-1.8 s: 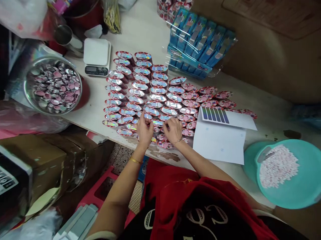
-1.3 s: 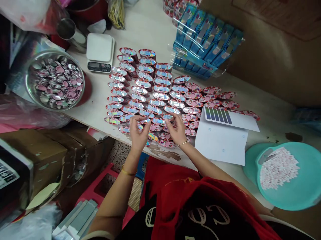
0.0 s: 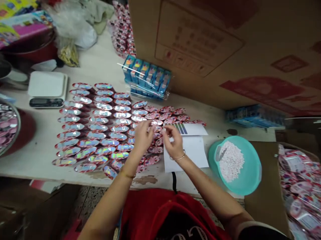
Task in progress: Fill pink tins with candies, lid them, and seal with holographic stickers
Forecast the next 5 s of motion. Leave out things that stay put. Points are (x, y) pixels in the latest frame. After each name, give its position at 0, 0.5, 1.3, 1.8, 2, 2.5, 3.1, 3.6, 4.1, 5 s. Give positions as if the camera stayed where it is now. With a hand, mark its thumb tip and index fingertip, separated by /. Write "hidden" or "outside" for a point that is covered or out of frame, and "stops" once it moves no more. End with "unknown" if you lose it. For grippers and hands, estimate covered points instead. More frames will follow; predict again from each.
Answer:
white sticker backing sheet: (186, 145) (183, 147) (186, 147) (185, 151) (183, 151) stops
holographic sticker strip: hidden hidden (179, 114) (163, 121) (151, 111) (137, 106) (136, 108) (151, 110) stops
holographic sticker strip: hidden hidden hidden (169, 131) (165, 124) (154, 116) stops
left hand: (154, 127)/(154, 123) (172, 127)/(171, 125) (176, 127)/(179, 117) (172, 133)/(164, 120) (160, 125)/(148, 116) (148, 117)/(136, 107) (145, 116)/(139, 108) (145, 109)/(143, 112) (145, 108)/(142, 105) (170, 129)/(173, 127)
right hand: (163, 132)/(161, 127) (185, 123)/(183, 126) (184, 123)/(183, 127) (184, 125)/(183, 127) (176, 122)/(172, 124) (161, 113)/(160, 116) (159, 114)/(158, 108) (157, 109)/(158, 113) (157, 110)/(158, 105) (175, 125)/(174, 128)

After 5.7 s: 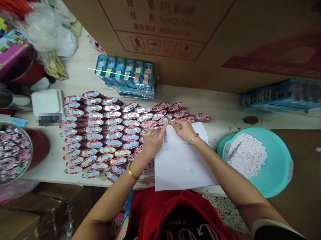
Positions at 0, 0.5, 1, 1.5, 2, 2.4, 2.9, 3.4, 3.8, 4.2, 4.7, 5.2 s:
holographic sticker strip: (166, 121) (128, 117) (122, 116) (132, 117) (138, 128) (149, 132) stops
holographic sticker strip: hidden (151, 131) (146, 123) (148, 124) stops
holographic sticker strip: hidden hidden hidden hidden hidden hidden hidden (164, 144) (166, 147) (162, 122) (132, 137) (128, 133)
holographic sticker strip: hidden hidden hidden hidden hidden hidden hidden (157, 149) (157, 149) (159, 151) (141, 155) (147, 142)
left hand: (162, 135)/(167, 124) (145, 129)/(128, 121) (139, 124)/(124, 117) (143, 125)/(131, 116) (139, 130)/(137, 130) (142, 133)/(142, 136) (144, 133)/(141, 129) (159, 138)/(160, 138) (164, 152)/(166, 152) (158, 139)/(161, 128) (148, 150)/(133, 139) (142, 141)/(130, 132)
right hand: (172, 122)/(171, 127) (158, 129)/(160, 131) (152, 118)/(154, 124) (154, 122)/(155, 125) (151, 122)/(151, 122) (153, 128)/(155, 131) (158, 129)/(155, 121) (167, 135)/(167, 136) (170, 130)/(171, 133) (167, 133)/(169, 136) (172, 133)/(172, 129) (155, 138)/(157, 141)

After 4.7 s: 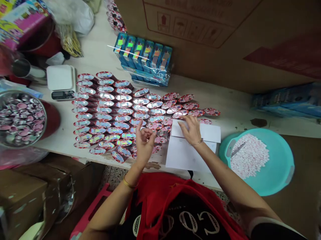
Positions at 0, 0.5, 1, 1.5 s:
holographic sticker strip: (142, 119) (137, 117) (140, 114) (149, 133)
holographic sticker strip: (152, 133) (154, 126) stops
left hand: (156, 133)/(142, 120) (149, 126)/(139, 116) (147, 126)/(141, 117) (142, 135)/(140, 137)
right hand: (179, 121)/(179, 118) (161, 125)/(163, 128) (162, 125)/(161, 117) (154, 132)/(157, 136)

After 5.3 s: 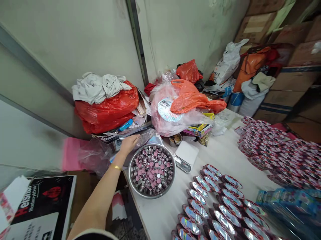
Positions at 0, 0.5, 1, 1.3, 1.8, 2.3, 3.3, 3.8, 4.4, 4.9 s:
holographic sticker sheet: (144, 139) (167, 222) hidden hidden hidden hidden outside outside outside outside
left hand: (140, 138)/(141, 137) (156, 193)/(146, 207) unknown

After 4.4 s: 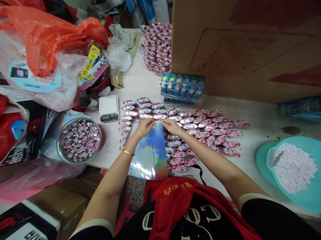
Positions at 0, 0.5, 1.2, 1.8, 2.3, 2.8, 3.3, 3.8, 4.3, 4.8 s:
holographic sticker strip: hidden hidden (153, 112) (146, 119) (167, 152) (177, 151) (181, 150) (187, 161) (197, 151) (196, 150)
holographic sticker strip: hidden hidden hidden (156, 131) (185, 164) (190, 161) (193, 160) stops
left hand: (155, 123)/(154, 126) (158, 121)/(160, 119) (155, 123)/(154, 115) (154, 133)/(146, 121) (183, 167)/(168, 157) (187, 163)/(177, 153) (189, 163)/(181, 152) (192, 165)/(188, 161) (190, 151)/(190, 152) (190, 150)/(188, 146)
right hand: (159, 122)/(163, 127) (159, 116)/(163, 123) (159, 115)/(162, 122) (160, 114)/(159, 118) (194, 164)/(191, 165) (197, 160)/(197, 162) (199, 158)/(199, 159) (205, 158)/(203, 152) (203, 151)/(203, 154) (203, 150)/(203, 144)

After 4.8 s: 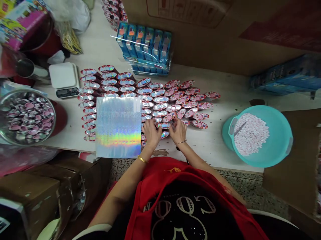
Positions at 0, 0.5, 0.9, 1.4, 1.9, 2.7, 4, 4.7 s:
holographic sticker sheet: (119, 127) (118, 130) (115, 132) (113, 133) (111, 133) (108, 131) stops
holographic sticker strip: hidden hidden hidden (118, 117) (116, 97) (125, 124) (145, 132) (150, 129)
left hand: (159, 126)/(157, 123) (128, 102)/(129, 97) (121, 100)/(123, 100) (117, 120)/(118, 118) (114, 109)/(117, 99) (138, 137)/(125, 125) (138, 135)/(137, 135) (144, 131)/(142, 130)
right hand: (171, 125)/(172, 120) (142, 106)/(143, 99) (125, 98)/(125, 103) (124, 100)/(126, 103) (123, 100)/(123, 104) (154, 129)/(153, 134) (149, 130)/(151, 132) (154, 128)/(155, 127)

